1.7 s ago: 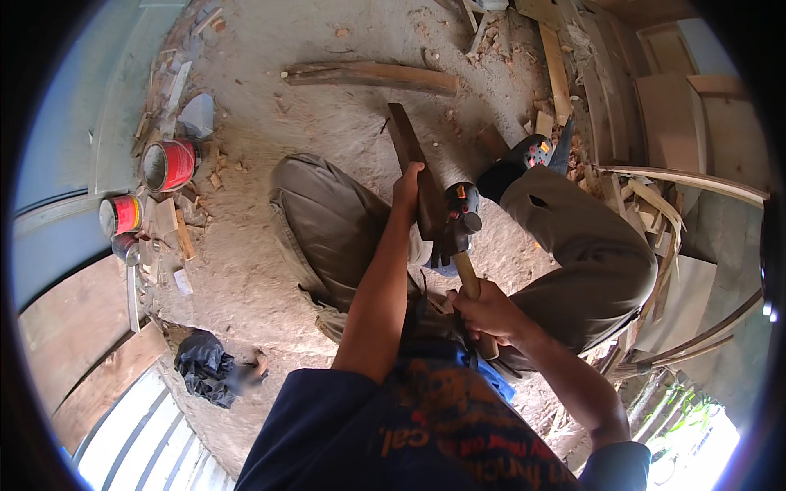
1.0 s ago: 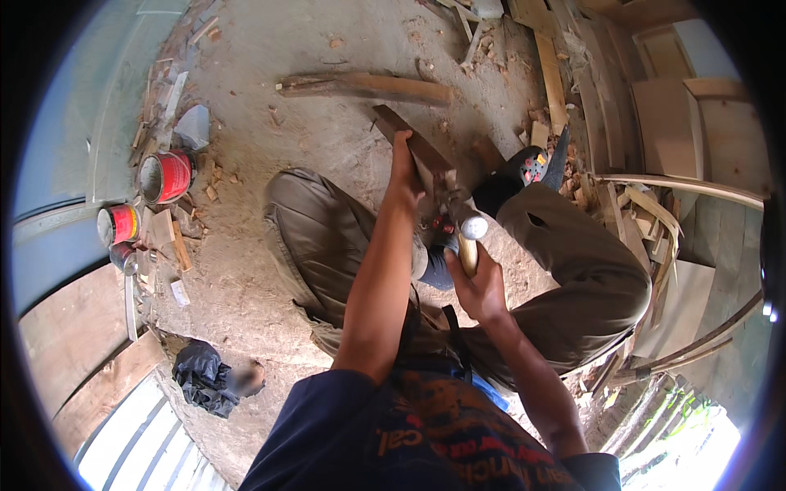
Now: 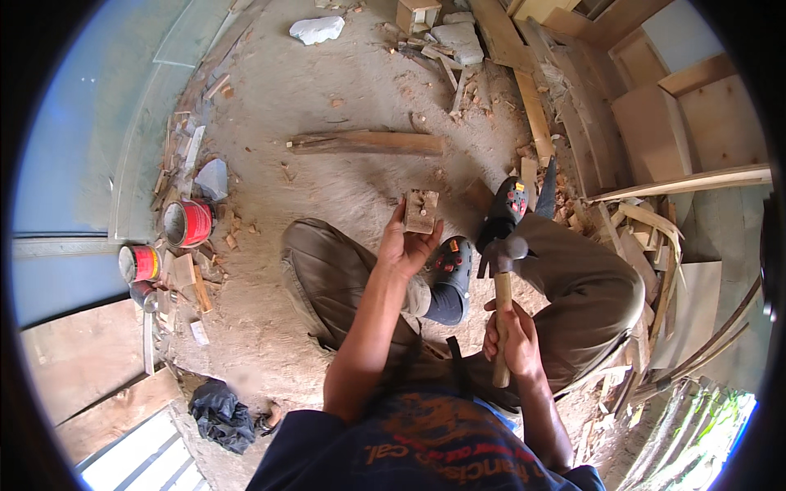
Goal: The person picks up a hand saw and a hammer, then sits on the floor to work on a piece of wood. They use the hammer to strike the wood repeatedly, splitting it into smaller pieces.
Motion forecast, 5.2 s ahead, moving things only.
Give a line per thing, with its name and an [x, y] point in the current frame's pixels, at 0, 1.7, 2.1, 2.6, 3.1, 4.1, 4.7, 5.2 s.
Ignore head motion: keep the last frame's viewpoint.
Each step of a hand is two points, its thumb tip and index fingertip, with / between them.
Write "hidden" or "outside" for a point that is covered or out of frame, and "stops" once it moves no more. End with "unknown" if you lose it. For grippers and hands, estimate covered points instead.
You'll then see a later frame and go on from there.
claw hammer with wooden handle: [502, 295] [449, 306] [481, 299] [563, 300] [572, 286] [607, 153] [611, 145] [574, 158]
dark wooden beam with nails: [421, 212] [375, 210] [368, 199] [437, 222] [450, 224] [457, 211] [484, 233] [477, 261]
left hand: [398, 200]/[415, 200] [399, 212]/[361, 188] [396, 206]/[366, 182] [437, 211]/[446, 199] [449, 202]/[463, 203] [406, 218]/[408, 232] [440, 258]/[448, 273] [436, 281]/[448, 301]
right hand: [508, 303]/[489, 309] [458, 325]/[455, 321] [471, 303]/[483, 293] [651, 223]/[636, 243] [667, 178]/[646, 224] [672, 114]/[664, 122] [644, 98]/[638, 111] [597, 112]/[597, 121]

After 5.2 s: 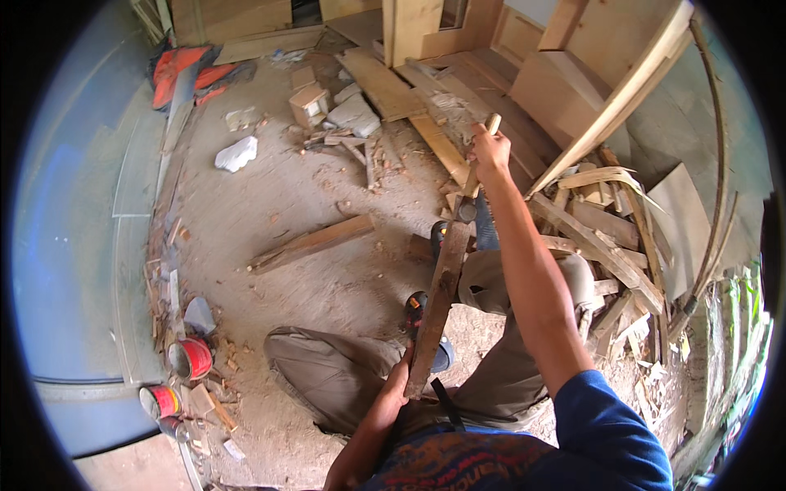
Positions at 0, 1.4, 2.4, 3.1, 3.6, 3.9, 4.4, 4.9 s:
claw hammer with wooden handle: [474, 176] [394, 211] [403, 209] [406, 216] [404, 224] [401, 216] [409, 231] [404, 225]
dark wooden beam with nails: [438, 307] [418, 305] [401, 260] stops
left hand: [407, 340]/[427, 352] [422, 330]/[405, 334] [354, 236]/[358, 243] [372, 209]/[391, 219] [383, 199]/[405, 204] [388, 204]/[407, 208] [396, 221]/[416, 228] [387, 213]/[409, 226]
right hand: [474, 122]/[478, 130] [383, 158]/[379, 174] [382, 166]/[385, 172] [394, 172]/[395, 183] [393, 176]/[391, 191] [392, 179]/[392, 188] [406, 198]/[405, 209] [394, 196]/[396, 211]

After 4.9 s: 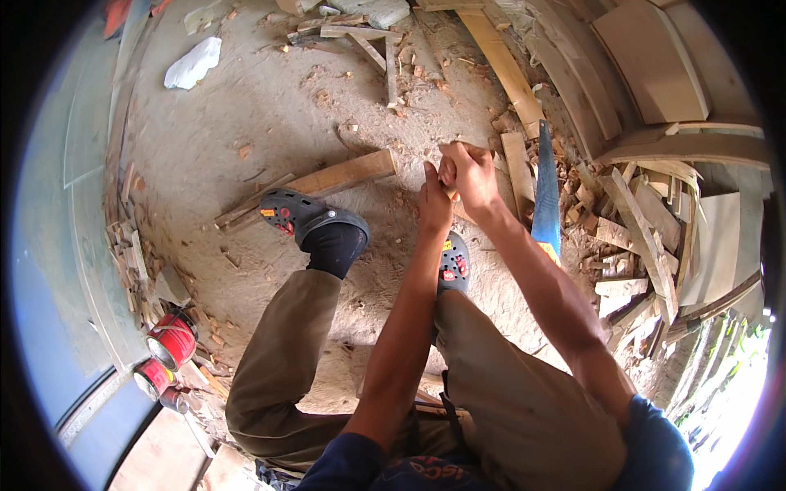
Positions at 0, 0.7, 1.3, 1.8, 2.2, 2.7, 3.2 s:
claw hammer with wooden handle: [452, 191] [429, 168] [430, 194] [443, 209] [440, 176] [442, 172] [452, 204]
left hand: [424, 161]/[455, 184] [424, 144]/[427, 142] [410, 162]/[435, 168] [429, 189]/[457, 200] [369, 187]/[403, 173] [402, 155]/[426, 158] [428, 177]/[460, 190]
right hand: [445, 146]/[445, 171] [382, 91]/[394, 112] [408, 131]/[420, 157] [437, 178]/[450, 206] [437, 104]/[452, 126] [442, 101]/[451, 122] [449, 151]/[461, 181]

